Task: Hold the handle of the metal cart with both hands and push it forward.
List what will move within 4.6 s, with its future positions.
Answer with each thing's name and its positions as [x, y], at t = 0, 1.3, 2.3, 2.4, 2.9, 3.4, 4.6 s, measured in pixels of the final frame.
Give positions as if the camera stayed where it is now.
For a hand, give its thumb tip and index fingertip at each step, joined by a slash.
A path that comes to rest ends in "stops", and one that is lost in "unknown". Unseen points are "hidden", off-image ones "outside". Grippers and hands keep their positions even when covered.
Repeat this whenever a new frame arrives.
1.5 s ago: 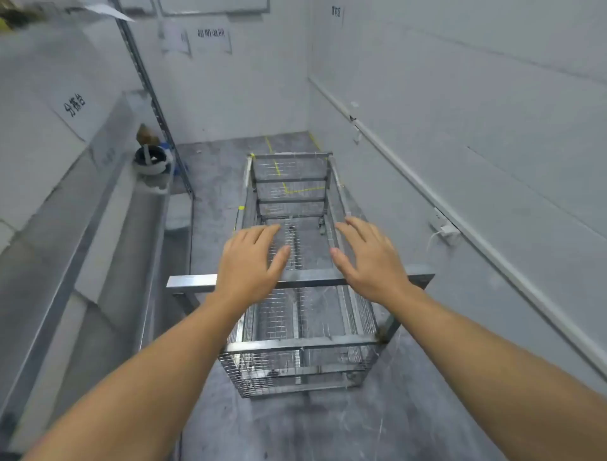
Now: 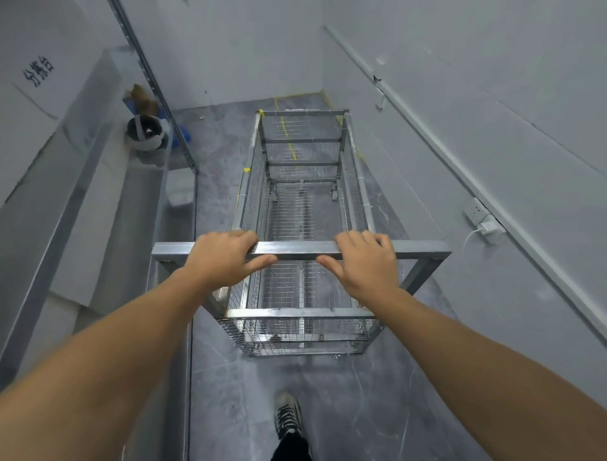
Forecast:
metal wire cage cart: [302, 228] [307, 91] [288, 37] [289, 32] [293, 19] [291, 6] [293, 5]
left hand: [275, 255]/[245, 252] [293, 102]/[275, 106] [276, 44]/[264, 49] [277, 39]/[266, 44] [284, 25]/[274, 29] [285, 12]/[276, 14] [284, 10]/[274, 14]
right hand: [320, 254]/[342, 248] [319, 106]/[333, 110] [296, 47]/[308, 52] [296, 42]/[308, 47] [302, 29]/[312, 32] [301, 15]/[310, 19] [300, 14]/[308, 17]

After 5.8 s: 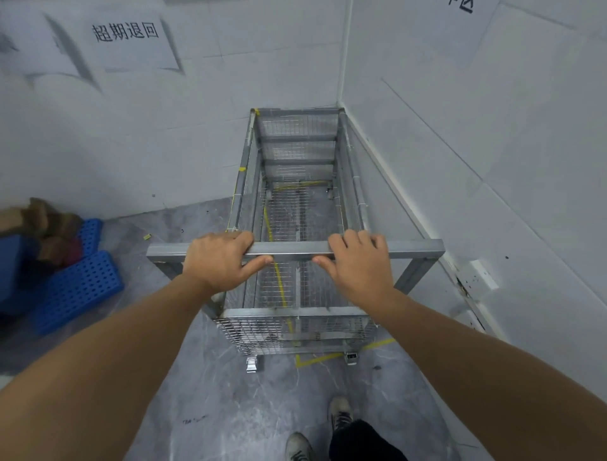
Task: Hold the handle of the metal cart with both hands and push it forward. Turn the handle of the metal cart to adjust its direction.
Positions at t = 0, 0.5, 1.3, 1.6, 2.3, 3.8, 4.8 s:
metal wire cage cart: [299, 230] [286, 234] [237, 234] [246, 229] [237, 228] [214, 215] [213, 195]
left hand: [270, 256]/[242, 252] [254, 254]/[239, 246] [200, 257]/[188, 252] [200, 257]/[188, 251] [199, 258]/[186, 252] [181, 255]/[203, 241] [185, 251]/[211, 242]
right hand: [318, 254]/[340, 249] [297, 256]/[319, 245] [227, 252]/[250, 249] [226, 253]/[249, 247] [225, 253]/[248, 248] [217, 246]/[245, 242] [270, 236]/[314, 252]

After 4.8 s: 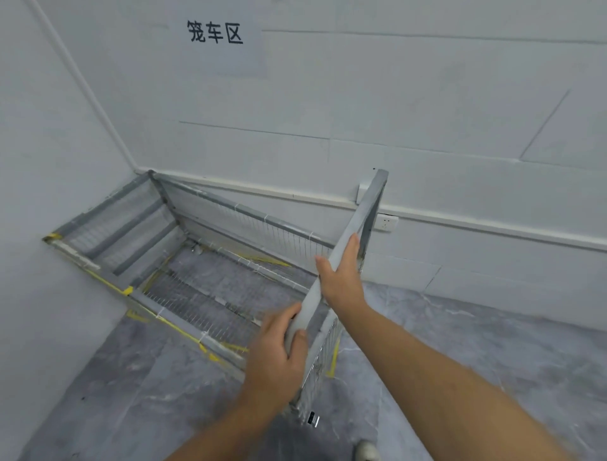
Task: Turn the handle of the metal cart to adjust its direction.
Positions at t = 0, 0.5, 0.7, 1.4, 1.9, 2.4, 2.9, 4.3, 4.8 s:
metal wire cage cart: [242, 280] [241, 274] [240, 271] [263, 260] [297, 237] [307, 227] [305, 223] [339, 209] [356, 204]
left hand: [302, 328]/[300, 304] [302, 325]/[299, 301] [302, 323]/[300, 300] [326, 295]/[319, 274] [349, 259]/[343, 244] [358, 243]/[351, 229] [363, 237]/[355, 219] [363, 227]/[346, 220] [372, 207]/[348, 202]
right hand: [321, 255]/[354, 233] [318, 249]/[355, 229] [319, 247]/[347, 229] [336, 228]/[353, 219] [349, 203]/[364, 195] [353, 190]/[369, 181] [358, 181]/[366, 174] [358, 174]/[369, 162] [370, 177]/[357, 162]

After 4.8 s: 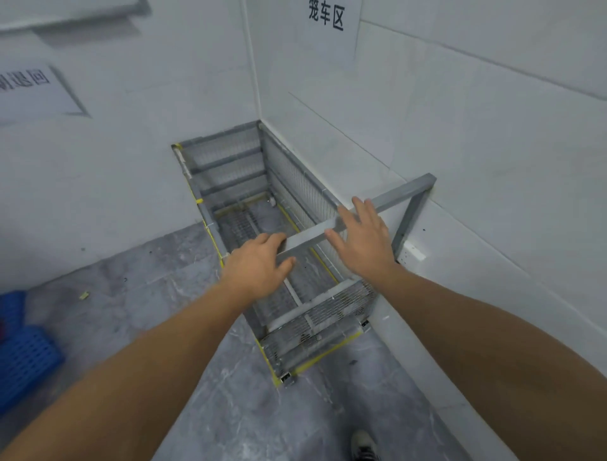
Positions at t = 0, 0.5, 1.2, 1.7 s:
metal wire cage cart: [289, 242] [315, 224] [323, 204] [327, 210]
left hand: [294, 256]/[284, 235] [312, 239]/[290, 238] [309, 223]/[285, 228] [308, 225]/[285, 226]
right hand: [328, 226]/[341, 203] [357, 217]/[351, 203] [349, 202]/[351, 195] [346, 203]/[346, 194]

